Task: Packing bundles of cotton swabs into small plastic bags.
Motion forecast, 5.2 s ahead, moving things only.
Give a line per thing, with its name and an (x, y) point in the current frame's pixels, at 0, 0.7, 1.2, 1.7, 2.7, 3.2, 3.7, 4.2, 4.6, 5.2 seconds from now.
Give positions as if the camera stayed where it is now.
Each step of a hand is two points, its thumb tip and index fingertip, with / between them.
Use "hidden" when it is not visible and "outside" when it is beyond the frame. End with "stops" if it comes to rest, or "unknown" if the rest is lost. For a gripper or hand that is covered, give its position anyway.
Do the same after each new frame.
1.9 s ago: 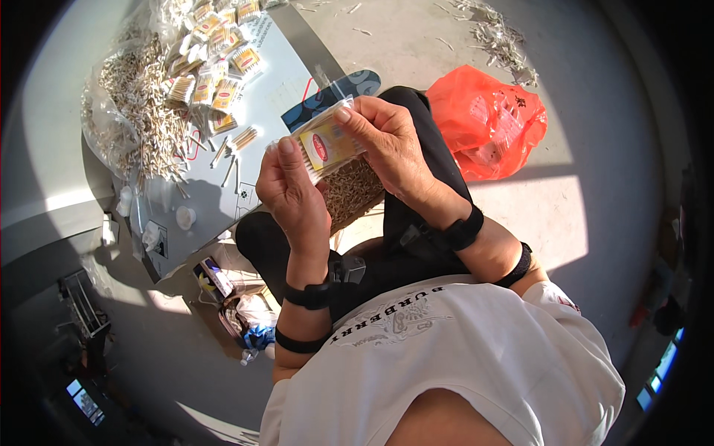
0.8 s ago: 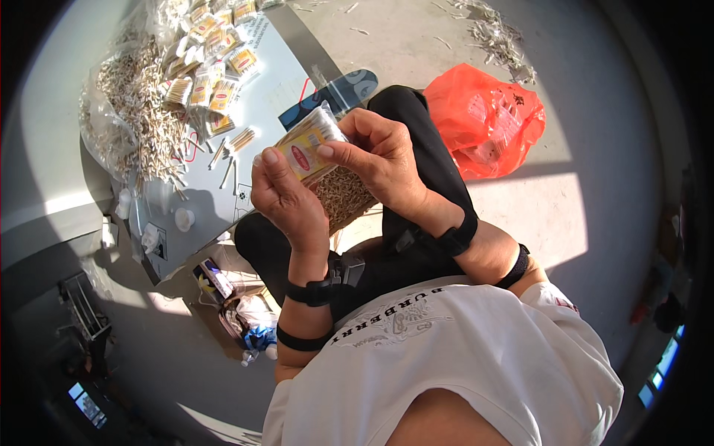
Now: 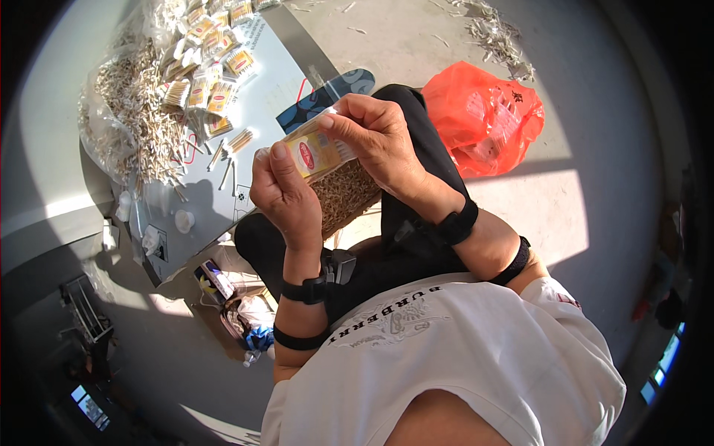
clear plastic packet of cotton swabs with yellow label: (317, 148) (305, 126) (320, 136) (315, 131) (314, 138) (300, 135) (304, 161) (313, 157) (316, 159) (321, 161)
left hand: (271, 145)/(291, 159) (300, 138)/(293, 120) (311, 137)/(307, 130) (300, 129)/(297, 131) (300, 136)/(293, 137) (274, 149)/(274, 139) (288, 161)/(293, 144) (296, 163)/(299, 150) (305, 165)/(304, 149) (307, 167)/(311, 148)
right hand: (318, 123)/(322, 127) (315, 129)/(311, 103) (327, 128)/(325, 123) (322, 117)/(323, 116) (309, 130)/(310, 123) (307, 156)/(308, 129) (302, 193)/(304, 146) (307, 182)/(319, 143) (317, 181)/(325, 152) (315, 183)/(317, 150)

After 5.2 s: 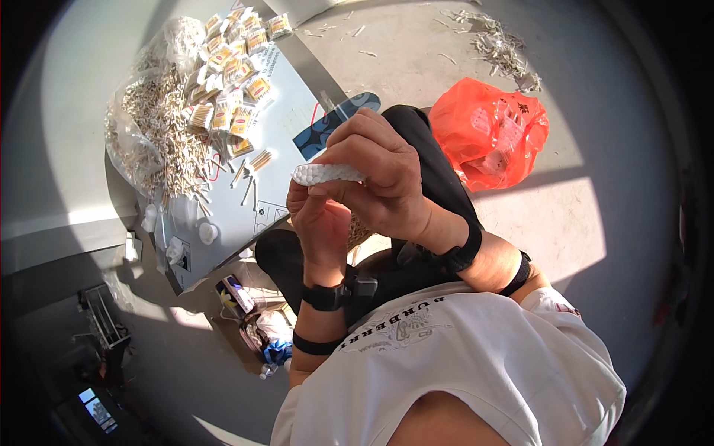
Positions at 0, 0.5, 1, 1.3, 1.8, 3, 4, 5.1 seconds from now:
clear plastic packet of cotton swabs with yellow label: (327, 174) (327, 167) (319, 176) (327, 178) (332, 186) (329, 177) (332, 185) (346, 166)
left hand: (317, 181)/(320, 164) (318, 179)/(319, 157) (325, 187)/(299, 171) (328, 189)/(304, 167) (318, 196)/(316, 167) (307, 195)/(310, 162) (317, 197)/(318, 168) (361, 191)/(337, 151)
right hand: (320, 191)/(319, 163) (311, 182)/(312, 156) (317, 211)/(309, 167) (339, 196)/(330, 165) (347, 203)/(335, 169) (345, 186)/(337, 162) (356, 197)/(345, 170) (356, 169)/(341, 168)

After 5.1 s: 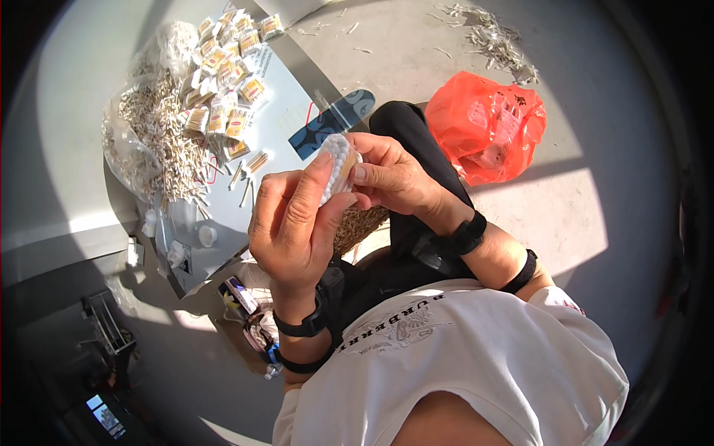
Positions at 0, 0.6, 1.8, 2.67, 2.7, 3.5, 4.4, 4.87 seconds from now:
clear plastic packet of cotton swabs with yellow label: (339, 166) (334, 178) (330, 175) (335, 176) (335, 176) (333, 165) (326, 159) (319, 162)
left hand: (355, 191)/(328, 152) (364, 190)/(313, 163) (338, 179)/(309, 167) (315, 191)/(318, 162) (315, 192)/(319, 162) (323, 178)/(317, 167) (310, 181)/(306, 173) (311, 175)/(292, 159)
right hand: (350, 168)/(334, 168) (351, 173)/(334, 168) (340, 185)/(320, 167) (348, 186)/(348, 164) (350, 186)/(348, 164) (342, 175)/(337, 151) (345, 148)/(332, 119) (342, 160)/(331, 138)

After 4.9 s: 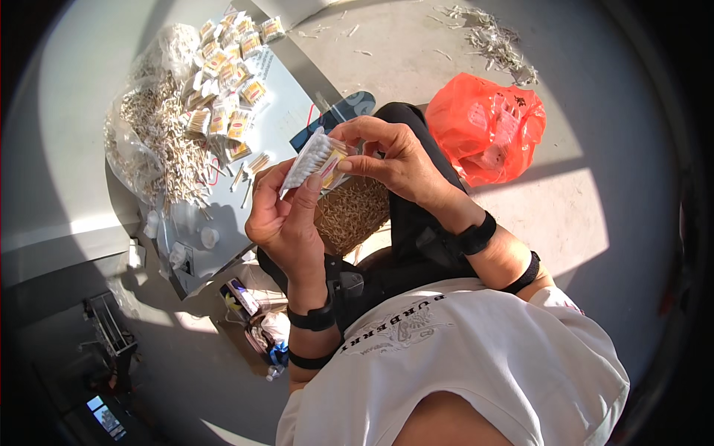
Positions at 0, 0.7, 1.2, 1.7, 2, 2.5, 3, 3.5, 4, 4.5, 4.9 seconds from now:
clear plastic packet of cotton swabs with yellow label: (319, 163) (326, 164) (325, 165) (325, 165) (325, 164) (328, 164) (341, 167) (340, 150) (336, 168) (324, 170) (325, 178)
left hand: (311, 176)/(293, 160) (324, 174)/(311, 154) (324, 174)/(315, 154) (321, 173)/(313, 152) (324, 172)/(316, 156) (327, 174)/(317, 155) (334, 177)/(328, 176) (339, 168)/(323, 170) (354, 163)/(328, 161) (336, 168)/(312, 157) (340, 183)/(317, 166)
right hand: (341, 161)/(331, 140) (342, 161)/(328, 144) (338, 160)/(330, 152) (340, 162)/(334, 151) (340, 159)/(340, 154) (344, 148)/(345, 149) (349, 147)/(340, 130) (360, 127)/(346, 140) (351, 141)/(320, 154) (356, 159)/(339, 119) (349, 181)/(338, 159)

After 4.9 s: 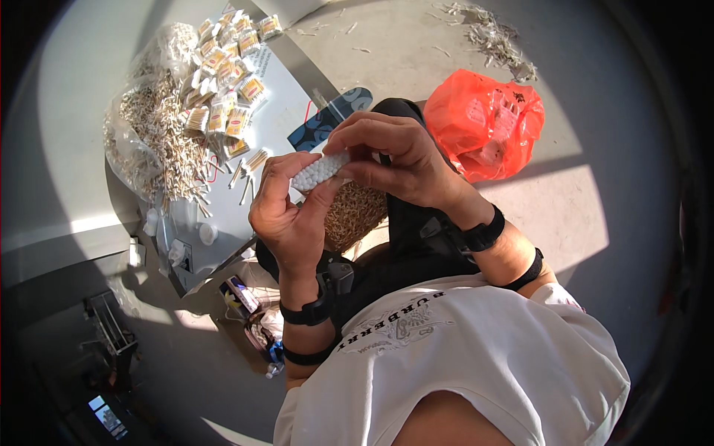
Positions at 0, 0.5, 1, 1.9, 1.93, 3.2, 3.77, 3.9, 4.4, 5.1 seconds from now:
clear plastic packet of cotton swabs with yellow label: (320, 172) (322, 178) (331, 175) (328, 164) (327, 162) (342, 161) (329, 156) (326, 153) (324, 151) (315, 151)
left hand: (336, 177)/(313, 160) (321, 184)/(312, 162) (319, 184)/(318, 160) (317, 177)/(303, 147) (321, 177)/(305, 148) (342, 180)/(334, 156) (320, 169)/(312, 156) (309, 170)/(308, 158) (314, 162)/(313, 160) (284, 160)/(296, 161)
right hand: (344, 174)/(333, 153) (345, 183)/(330, 158) (342, 190)/(342, 162) (345, 173)/(338, 152) (346, 172)/(339, 151) (324, 184)/(333, 153) (336, 145)/(329, 132) (338, 135)/(328, 130) (348, 116)/(346, 128) (337, 139)/(335, 144)

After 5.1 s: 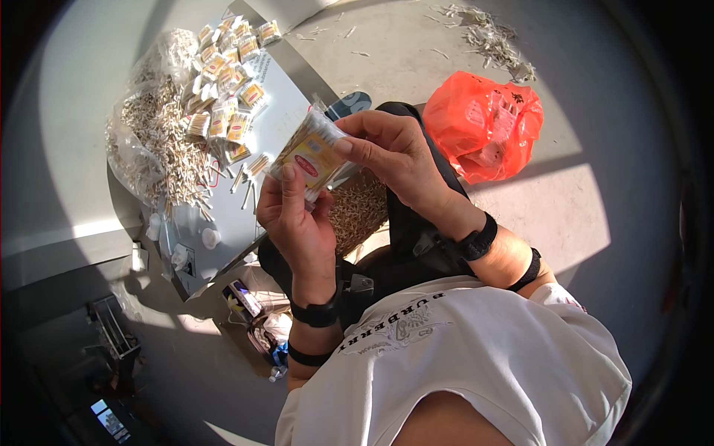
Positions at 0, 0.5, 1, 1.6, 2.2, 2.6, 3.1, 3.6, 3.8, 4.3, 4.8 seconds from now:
clear plastic packet of cotton swabs with yellow label: (314, 155) (322, 157) (316, 160) (323, 177) (316, 175) (309, 173) (309, 170) (314, 174) (316, 159) (315, 150) (304, 165)
left hand: (283, 164)/(295, 166) (310, 166)/(309, 168) (304, 169)/(305, 169) (277, 181)/(300, 185) (266, 187)/(301, 178) (256, 191)/(283, 177) (264, 184)/(288, 179) (263, 181)/(290, 177) (270, 172)/(296, 171) (287, 168)/(304, 178) (270, 170)/(286, 169)
right hand: (334, 143)/(333, 148) (330, 129)/(344, 142) (326, 136)/(341, 154) (323, 136)/(339, 156) (314, 174)/(347, 165) (314, 181)/(335, 168) (317, 153)/(329, 157) (321, 160)/(342, 164) (328, 138)/(344, 155) (333, 144)/(340, 156) (322, 169)/(332, 166)

